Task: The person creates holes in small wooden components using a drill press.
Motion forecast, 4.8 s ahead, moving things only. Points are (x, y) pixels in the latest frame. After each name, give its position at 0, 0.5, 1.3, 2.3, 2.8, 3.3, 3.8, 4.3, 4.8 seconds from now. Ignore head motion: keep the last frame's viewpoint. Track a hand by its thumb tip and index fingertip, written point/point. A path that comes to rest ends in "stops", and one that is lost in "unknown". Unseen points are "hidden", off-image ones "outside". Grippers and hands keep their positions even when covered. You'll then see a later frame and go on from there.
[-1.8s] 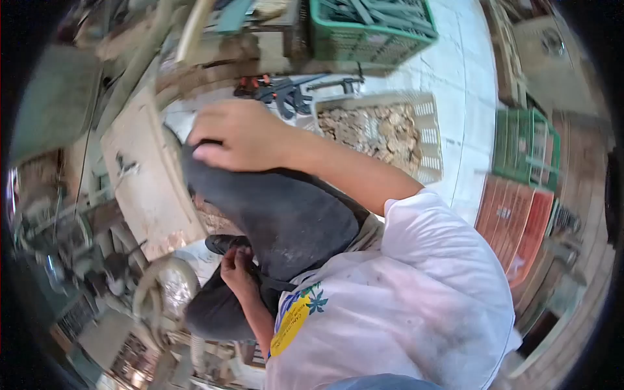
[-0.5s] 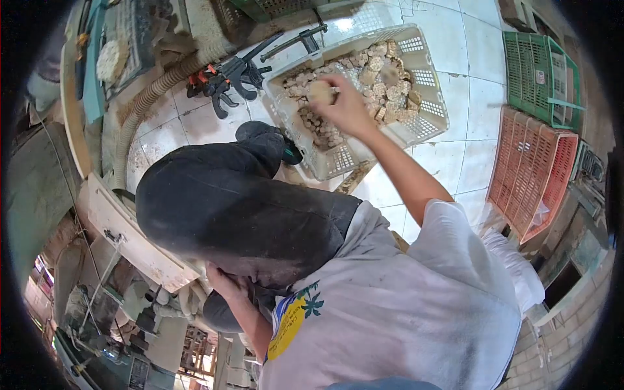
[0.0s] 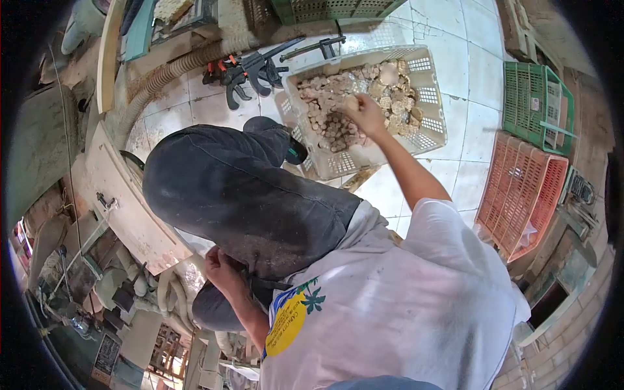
round notched wooden disc: (351, 102) (362, 119) hidden hidden hidden hidden hidden hidden hidden
small wooden ring: hidden hidden (164, 290) (171, 284) (169, 285) (169, 285) (165, 293) (137, 331) (150, 345)
short wooden peg: hidden hidden (121, 249) (168, 294) (168, 290) (169, 291) (165, 293) (156, 322) (151, 344)
left hand: (219, 246)/(220, 243) (223, 248)/(222, 242) (166, 299)/(157, 286) (171, 290)/(165, 278) (170, 285)/(163, 273) (171, 286)/(164, 273) (167, 299)/(160, 288) (143, 337)/(136, 330) (152, 341)/(148, 349)
right hand: (343, 110)/(352, 98) (378, 98)/(385, 95) (127, 249)/(117, 249) (174, 291)/(161, 296) (171, 286)/(163, 290) (172, 287)/(164, 292) (169, 289)/(159, 287) (206, 303)/(201, 302) (235, 264)/(226, 259)

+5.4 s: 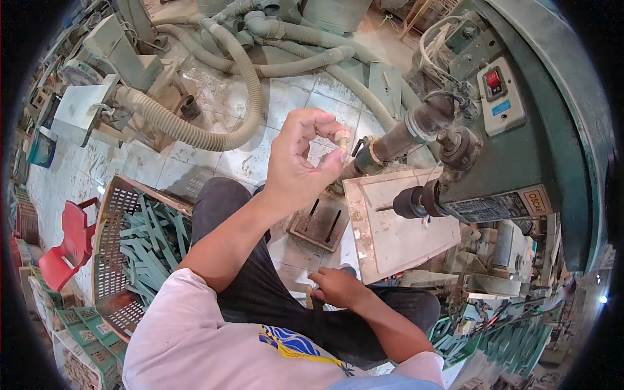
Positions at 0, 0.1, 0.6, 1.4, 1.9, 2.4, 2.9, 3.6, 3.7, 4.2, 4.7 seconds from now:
small wooden ring: (342, 136) (345, 140) (397, 268) (407, 261) (405, 258) (404, 256) stops
short wooden peg: (343, 144) (346, 148) (395, 275) (407, 262) (405, 259) (405, 256) stops
left hand: (341, 154)/(331, 119) (341, 157)/(333, 124) (393, 275)/(405, 252) (405, 257)/(406, 251) (403, 254)/(403, 247) (385, 278)/(387, 268) stops
right hand: (314, 293)/(314, 279) (314, 293)/(314, 279) (386, 282)/(401, 276) (399, 265)/(413, 259) (407, 265)/(413, 258) (405, 262)/(409, 254) (405, 258)/(407, 252) (408, 258)/(411, 250) (410, 258)/(411, 252) (408, 253)/(407, 250) (404, 254)/(406, 249)

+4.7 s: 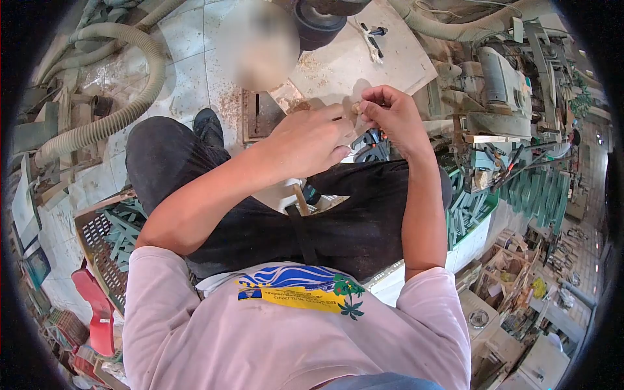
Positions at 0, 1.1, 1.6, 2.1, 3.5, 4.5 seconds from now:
small wooden ring: (357, 107) (362, 109) (363, 109) (356, 122) (363, 122) (361, 125)
short wooden peg: (359, 105) hidden (368, 110) hidden (364, 122) (361, 125)
left hand: (345, 151)/(343, 134) (344, 149)/(348, 135) (344, 120)/(343, 113) (353, 123)/(349, 95) (351, 113)/(354, 94) (346, 99)/(355, 98)
right hand: (363, 105)/(363, 99) (376, 104)/(372, 96) (367, 120)/(368, 107) (364, 136)/(367, 118) (367, 136)/(367, 116) (360, 140)/(374, 121)

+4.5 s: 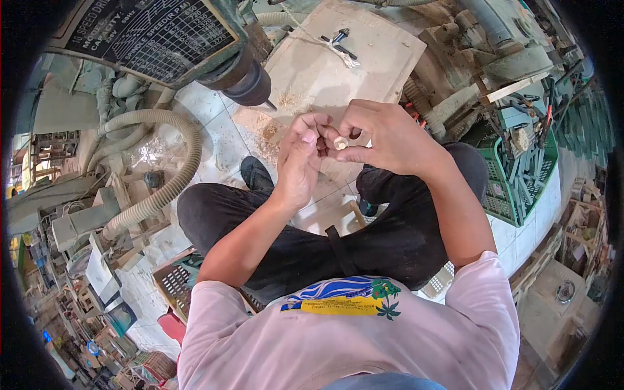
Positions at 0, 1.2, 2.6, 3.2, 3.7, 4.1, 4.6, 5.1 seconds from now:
small wooden ring: (340, 143) (338, 146) (332, 132) (332, 134) (333, 135) (333, 134) (333, 136) (358, 129)
short wooden peg: (340, 143) (340, 145) (344, 126) (340, 132) (341, 132) (344, 132) (345, 129) (420, 55)
left hand: (309, 130)/(329, 119) (339, 147)/(329, 113) (325, 134)/(333, 123) (329, 135)/(334, 125) (331, 135)/(333, 126) (329, 135)/(333, 126) (326, 136)/(334, 124) (360, 133)/(360, 122)
right hand: (344, 158)/(352, 134) (347, 156)/(343, 135) (355, 135)/(350, 121) (350, 140)/(348, 129) (352, 140)/(350, 129) (353, 139)/(353, 127) (355, 136)/(355, 125) (410, 61)/(415, 56)

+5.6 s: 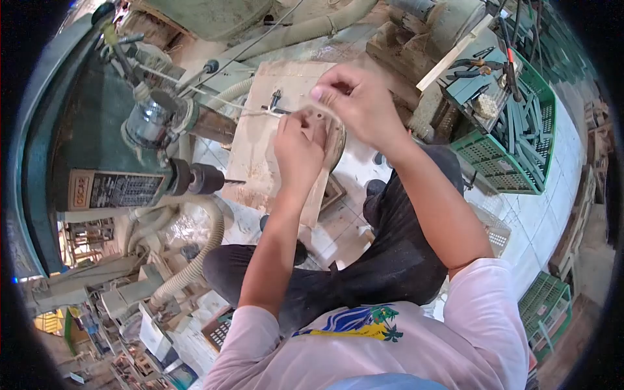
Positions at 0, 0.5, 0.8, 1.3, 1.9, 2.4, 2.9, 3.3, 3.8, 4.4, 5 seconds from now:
short wooden peg: hidden hidden hidden hidden (262, 211) (260, 209) (262, 210) (263, 210) (259, 208) (315, 110) (314, 111)
left hand: (321, 121)/(310, 115) (260, 209)/(278, 191) (270, 211)/(276, 206) (253, 211)/(266, 214) (257, 212)/(264, 214) (260, 215)/(259, 210) (262, 215)/(260, 211) (262, 215)/(261, 210) (266, 212)/(266, 208) (359, 249)/(359, 239) (360, 246)/(356, 230)
right hand: (316, 93)/(321, 90) (270, 204)/(270, 198) (264, 208)/(266, 205) (265, 220)/(263, 212) (263, 212)/(263, 207) (262, 209)/(263, 205) (266, 212)/(266, 207) (269, 214)/(268, 208) (264, 210)/(261, 205) (318, 109)/(315, 101) (317, 114)/(318, 107)

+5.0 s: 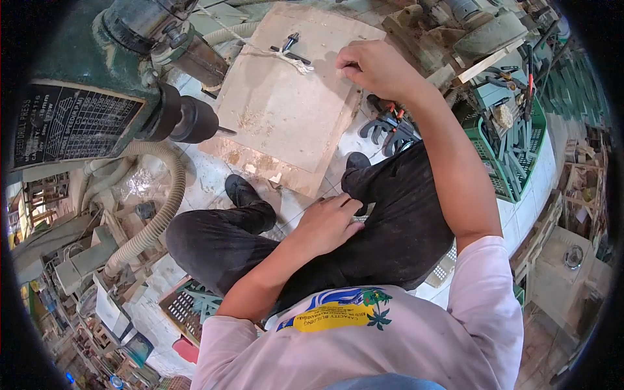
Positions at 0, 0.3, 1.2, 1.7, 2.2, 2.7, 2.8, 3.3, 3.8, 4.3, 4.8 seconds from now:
metal chuck key on a string: (290, 50) (290, 50) (290, 50) (290, 50) (290, 50) (290, 50) (290, 50) (279, 51) (277, 54) (240, 118) hidden
right hand: (343, 70)/(345, 62) (346, 69)/(341, 59) (350, 66)/(346, 59) (347, 63)/(352, 59) (285, 91)/(284, 76) (189, 151)/(192, 109) (183, 153)/(185, 113) (279, 61)/(288, 41) (276, 56)/(280, 56) (236, 107)/(235, 116) (222, 87)/(227, 96)

